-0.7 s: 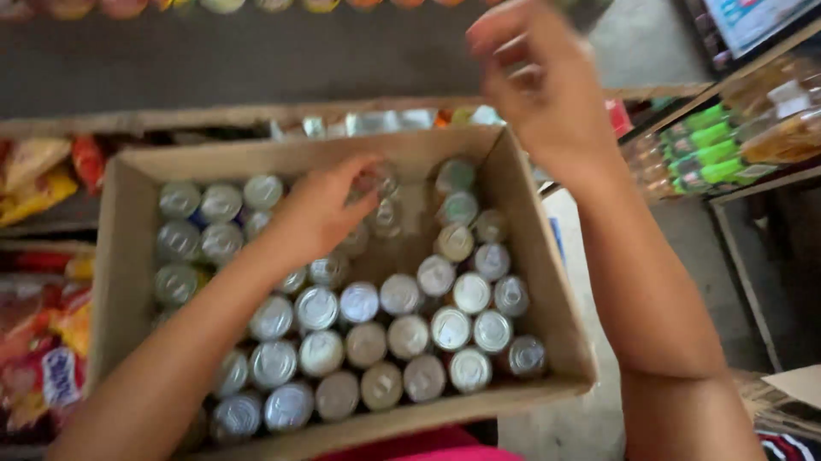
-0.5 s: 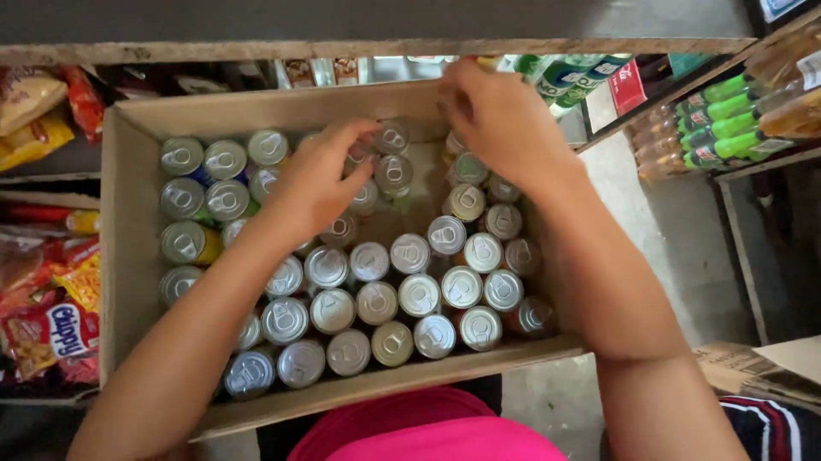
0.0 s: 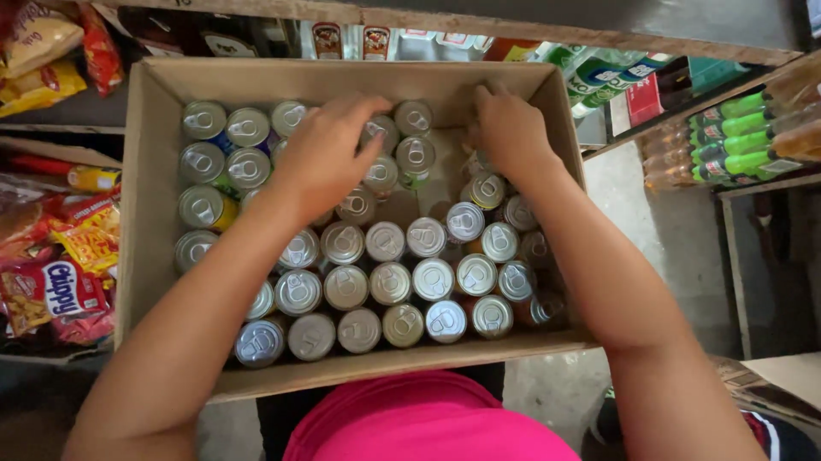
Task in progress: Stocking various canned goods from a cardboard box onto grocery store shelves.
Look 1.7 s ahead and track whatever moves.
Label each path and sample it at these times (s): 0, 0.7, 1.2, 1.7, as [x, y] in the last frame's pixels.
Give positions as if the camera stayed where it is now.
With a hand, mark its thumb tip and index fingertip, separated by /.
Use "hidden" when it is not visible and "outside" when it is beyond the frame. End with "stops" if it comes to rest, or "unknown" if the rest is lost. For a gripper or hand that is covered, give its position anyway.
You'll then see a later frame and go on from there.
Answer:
white-labeled can with greenish lid: [480, 134] [461, 120] [449, 125] hidden
white Century tuna can: [480, 164] [480, 164] [483, 143] [433, 143]
left hand: [381, 137]/[383, 106] [370, 125]/[369, 100] [378, 134]/[379, 108] [432, 182]/[423, 122]
right hand: [477, 123]/[488, 102] [469, 120]/[500, 92] [479, 151]/[493, 124] [459, 104]/[445, 97]

